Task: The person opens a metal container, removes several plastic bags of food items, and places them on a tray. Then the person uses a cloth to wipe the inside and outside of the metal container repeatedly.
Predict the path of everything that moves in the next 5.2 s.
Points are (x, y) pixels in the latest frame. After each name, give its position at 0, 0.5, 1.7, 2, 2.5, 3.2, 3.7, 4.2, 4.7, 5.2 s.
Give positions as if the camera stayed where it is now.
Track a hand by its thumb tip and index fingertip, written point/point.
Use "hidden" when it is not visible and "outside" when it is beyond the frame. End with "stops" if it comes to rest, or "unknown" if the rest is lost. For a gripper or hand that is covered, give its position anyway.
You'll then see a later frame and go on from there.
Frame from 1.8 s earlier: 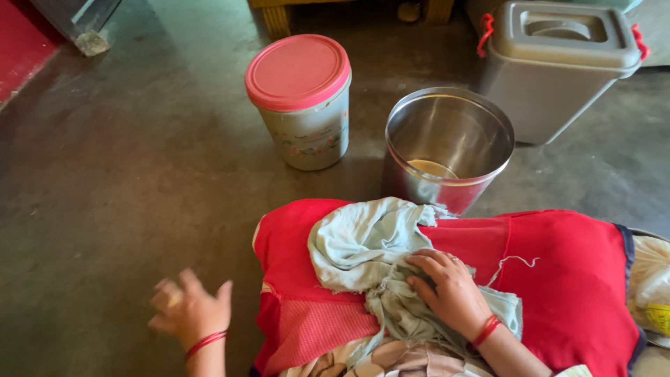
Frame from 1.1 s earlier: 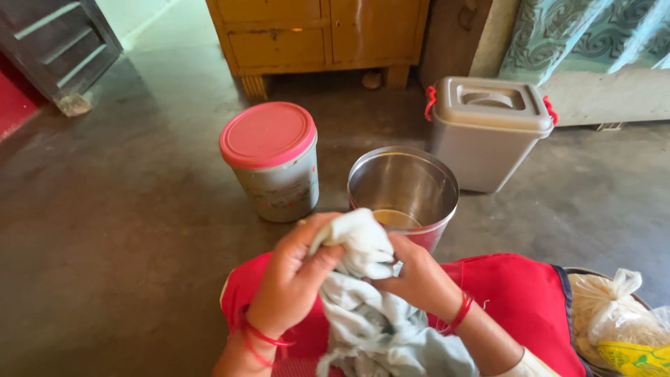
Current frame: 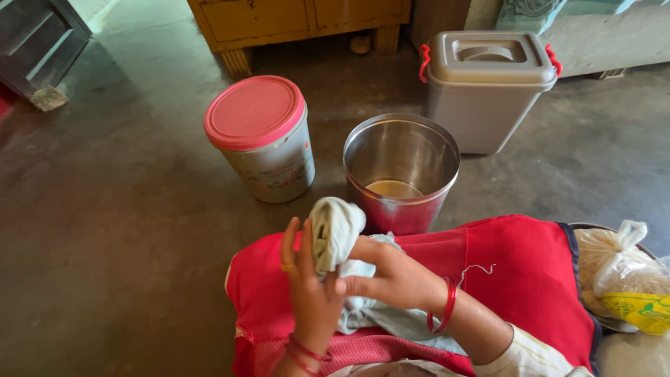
pale blue-grey cloth: (345, 251) (265, 301) (294, 301) (292, 305) (322, 288) (320, 284) (340, 290) (319, 274) (334, 280) (332, 273)
round steel container: (401, 173) (401, 173) (424, 189) (422, 197) (413, 207) (410, 222) (408, 214) (407, 219) (408, 219) (407, 201)
left hand: (334, 265)/(311, 221) (207, 250)/(184, 222) (353, 274)/(354, 253) (351, 276)/(352, 254) (299, 247)/(293, 235) (387, 264)/(387, 254) (446, 272)/(428, 255) (364, 264)/(356, 254) (414, 264)/(417, 249) (392, 240)/(379, 228)
right hand: (340, 283)/(329, 255) (442, 180)/(479, 153) (474, 212)/(479, 191) (477, 210)/(481, 187) (460, 210)/(466, 184) (450, 214)/(454, 190) (448, 214)/(450, 191) stops

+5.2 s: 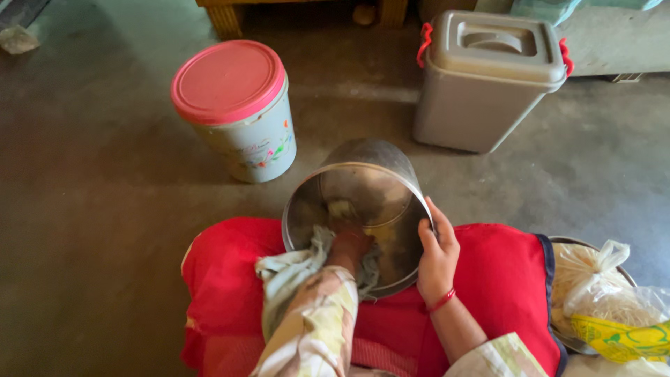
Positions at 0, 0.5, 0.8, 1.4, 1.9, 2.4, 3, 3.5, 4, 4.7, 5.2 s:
pale blue-grey cloth: (301, 264) (321, 227) (335, 222) (336, 248) (369, 259) (349, 308) (295, 316) (310, 280) (285, 265) (295, 267) (307, 278)
round steel container: (359, 220) (358, 215) (354, 204) (349, 207) (347, 211) (358, 210) (354, 206) (350, 218) (353, 217) (358, 215) (343, 200)
left hand: (368, 236)/(357, 222) (350, 168)/(347, 161) (394, 200)/(396, 194) (331, 206)/(324, 201) (385, 222)/(381, 219) (395, 272)/(390, 255) (283, 259)/(303, 242) (395, 266)/(377, 244) (337, 262)/(334, 263) (357, 294)/(361, 267) (383, 265)/(382, 256)
right hand: (423, 224)/(427, 202) (416, 206)/(421, 189) (413, 198)/(417, 181) (404, 197)/(408, 180) (400, 204)/(404, 185) (420, 197)/(421, 181) (411, 193)/(417, 177) (409, 208)/(411, 182) (413, 202)/(414, 181) (416, 204)/(416, 183) (389, 227)/(413, 187)

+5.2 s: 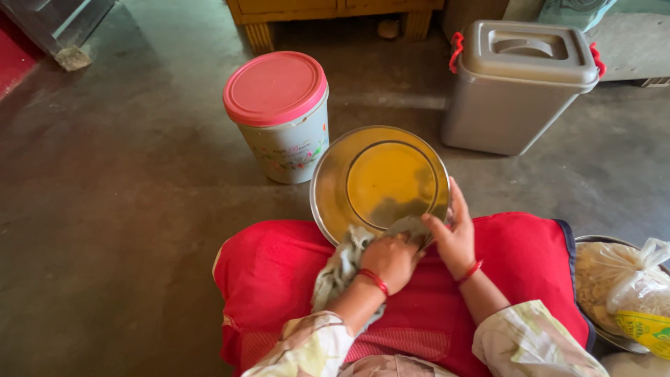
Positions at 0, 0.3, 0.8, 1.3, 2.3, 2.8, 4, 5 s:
pale blue-grey cloth: (345, 267) (345, 275) (329, 261) (312, 234) (326, 272) (303, 262) (344, 259) (311, 246)
round steel container: (380, 192) (380, 198) (376, 209) (375, 213) stops
left hand: (420, 254)/(418, 246) (428, 259)/(424, 246) (397, 246)/(390, 248) (357, 235)/(352, 223) (412, 259)/(405, 263) (371, 258)/(356, 258) (422, 221)/(424, 221) (365, 240)/(353, 238)

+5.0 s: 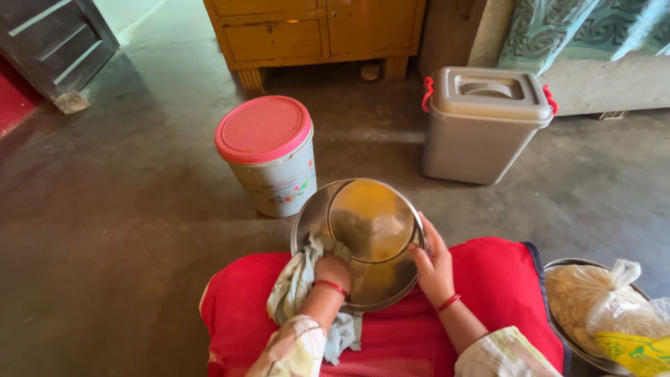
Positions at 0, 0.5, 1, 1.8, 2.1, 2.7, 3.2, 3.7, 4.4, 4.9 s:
pale blue-grey cloth: (301, 278) (317, 301) (320, 306) (318, 298) (318, 285) (321, 301) (307, 299) (319, 303) (321, 306) (322, 296)
round steel container: (359, 244) (360, 240) (360, 246) (358, 243) (359, 241) (361, 241) (360, 244) (362, 239) (361, 239) (361, 230)
left hand: (354, 270)/(343, 267) (397, 286)/(393, 279) (396, 283)/(388, 288) (394, 267)/(389, 269) (390, 271)/(388, 267) (399, 280)/(395, 277) (371, 285)/(355, 284) (393, 289)/(382, 278) (391, 309)/(385, 281) (385, 289)/(388, 278)

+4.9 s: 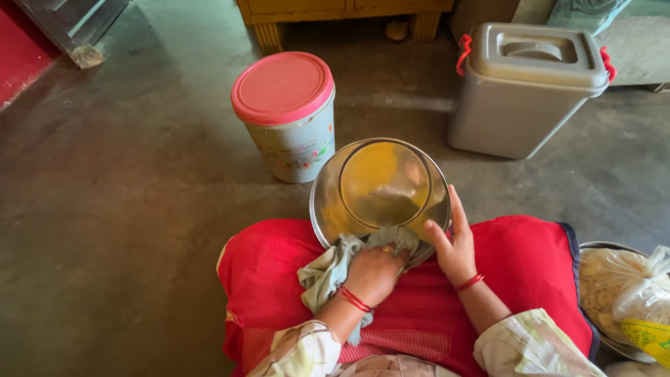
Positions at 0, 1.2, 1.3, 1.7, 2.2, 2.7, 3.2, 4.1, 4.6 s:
pale blue-grey cloth: (335, 269) (348, 272) (329, 265) (320, 228) (330, 245) (333, 260) (318, 250) (324, 261) (320, 258)
round steel container: (380, 204) (379, 211) stops
left hand: (402, 266)/(405, 255) (428, 238)/(435, 231) (408, 252)/(407, 247) (365, 225)/(360, 221) (387, 237)/(386, 232) (394, 260)/(397, 252) (367, 259)/(363, 248) (395, 264)/(383, 257) (372, 257)/(369, 253)

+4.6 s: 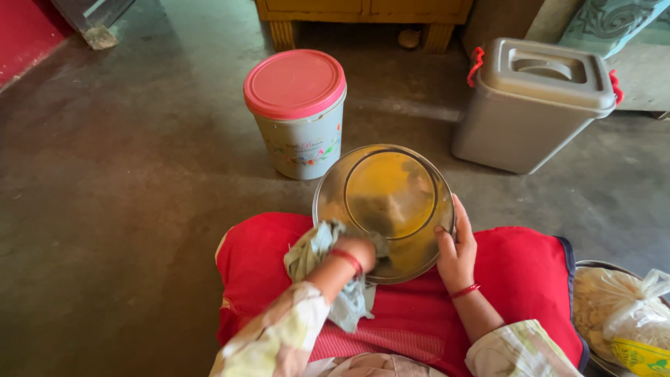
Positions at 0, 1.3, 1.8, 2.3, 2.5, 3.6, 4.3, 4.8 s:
pale blue-grey cloth: (318, 253) (334, 267) (317, 259) (342, 273) (324, 264) (319, 248) (323, 251) (332, 251)
left hand: (371, 256)/(368, 253) (422, 258)/(406, 263) (391, 267)/(364, 268) (428, 285)/(415, 264) (392, 286)/(389, 271) (382, 267)/(364, 269) (380, 249)/(380, 248) (410, 229)/(405, 233)

